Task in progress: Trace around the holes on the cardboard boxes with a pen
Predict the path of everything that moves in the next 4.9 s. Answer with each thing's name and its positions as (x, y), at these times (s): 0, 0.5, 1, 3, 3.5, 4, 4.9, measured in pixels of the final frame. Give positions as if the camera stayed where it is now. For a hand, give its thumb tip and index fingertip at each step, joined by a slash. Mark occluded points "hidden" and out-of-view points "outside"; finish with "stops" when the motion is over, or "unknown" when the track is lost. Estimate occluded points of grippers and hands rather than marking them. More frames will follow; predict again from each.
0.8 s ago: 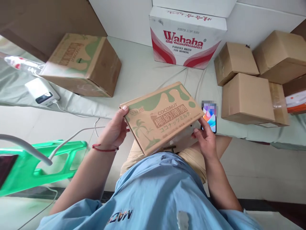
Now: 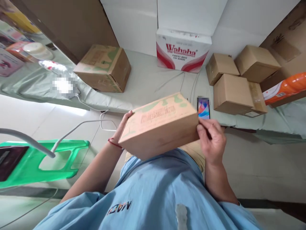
coconut milk carton marked 2422: (160, 126) (148, 128) (152, 127) (150, 120) (144, 125) (152, 123) (166, 120)
left hand: (134, 113)/(143, 119) (130, 115)/(136, 119) (132, 120)/(138, 123) (127, 122)/(123, 112) (125, 114)/(113, 106) unknown
right hand: (198, 128)/(195, 119) (178, 161)/(176, 144) (189, 140)/(192, 128) (174, 137)/(176, 132) (167, 138)/(174, 127) (180, 125)/(178, 123) (192, 91)/(193, 91)

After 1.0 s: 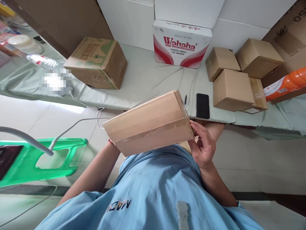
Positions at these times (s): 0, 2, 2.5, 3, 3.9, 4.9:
coconut milk carton marked 2422: (149, 124) (147, 117) (142, 122) (149, 120) (164, 116) (161, 105)
pen with black grip: (185, 102) (185, 102) (185, 102) (185, 102) hidden (172, 70)
left hand: (129, 117)/(135, 120) (123, 119)/(118, 108) (121, 111)/(108, 102) unknown
right hand: (188, 137)/(191, 125) (173, 134)/(174, 129) (166, 135)/(173, 124) (179, 122)/(177, 120) (192, 87)/(192, 87) (158, 73)/(159, 73)

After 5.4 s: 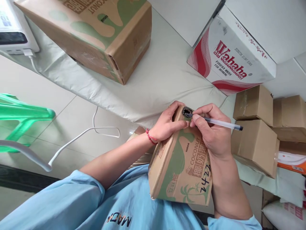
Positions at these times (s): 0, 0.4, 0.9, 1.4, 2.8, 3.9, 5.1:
pen with black grip: (216, 121) (220, 122) (223, 121) (223, 120) (221, 120) (215, 122) (223, 117)
right hand: (194, 115)/(194, 116) (199, 117)/(198, 120) (204, 116)/(203, 119) (203, 111)/(203, 114) (203, 115)/(203, 116) (193, 114)/(194, 117) (211, 106)/(212, 106)

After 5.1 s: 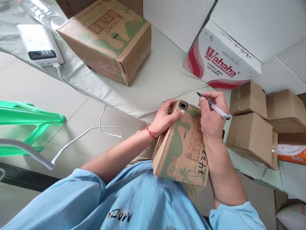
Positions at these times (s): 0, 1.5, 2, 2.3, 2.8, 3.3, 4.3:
coconut milk carton marked 2422: (182, 144) (166, 154) (177, 156) (179, 157) (181, 165) stops
pen with black grip: (214, 106) hidden hidden hidden (204, 133) stops
black smartphone: hidden (217, 138) (214, 141) (216, 147) (189, 172) (183, 167) (226, 146)
left hand: (184, 112)/(179, 104) (153, 160)/(153, 134) (164, 160)/(163, 137) (166, 163)/(165, 138) (169, 168)/(167, 140) stops
right hand: (202, 96)/(203, 97) (208, 140)/(225, 137) (205, 146)/(217, 148) (210, 150)/(216, 149) (172, 182)/(204, 173) (164, 178)/(196, 166) (214, 150)/(228, 148)

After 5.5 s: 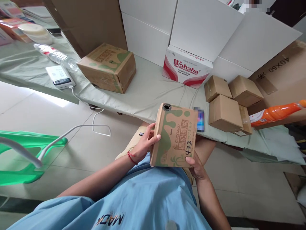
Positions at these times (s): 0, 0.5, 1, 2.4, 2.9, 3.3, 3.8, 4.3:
coconut milk carton marked 2422: (175, 136) (242, 90) (231, 79) stops
green-printed coconut milk carton: (108, 67) (108, 67) (108, 67) (108, 67) (125, 81) (139, 91) (155, 103) (171, 115)
left hand: (160, 133)/(158, 124) (169, 128)/(167, 130) (156, 122)/(154, 125) (130, 67)/(100, 52) unknown
right hand: (187, 157)/(182, 143) (262, 102)/(253, 98) (246, 87)/(249, 90) (158, 120)/(156, 120) (158, 120)/(156, 121) (160, 119)/(157, 119) (180, 121)/(172, 118) (196, 131)/(184, 128)

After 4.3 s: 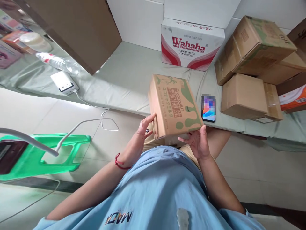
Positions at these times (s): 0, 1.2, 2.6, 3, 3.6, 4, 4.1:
green-printed coconut milk carton: (175, 107) (175, 117) (179, 118) (164, 117) (174, 99) (176, 93) (190, 94)
left hand: (141, 119)/(157, 112) (153, 128)/(153, 123) (128, 126)/(155, 122) (130, 129)/(150, 123) (132, 138)/(143, 104) (149, 123)/(145, 97) (152, 133)/(153, 104)
right hand: (204, 124)/(190, 120) (203, 137)/(195, 129) (191, 150)/(201, 128) (183, 157)/(191, 134) unknown

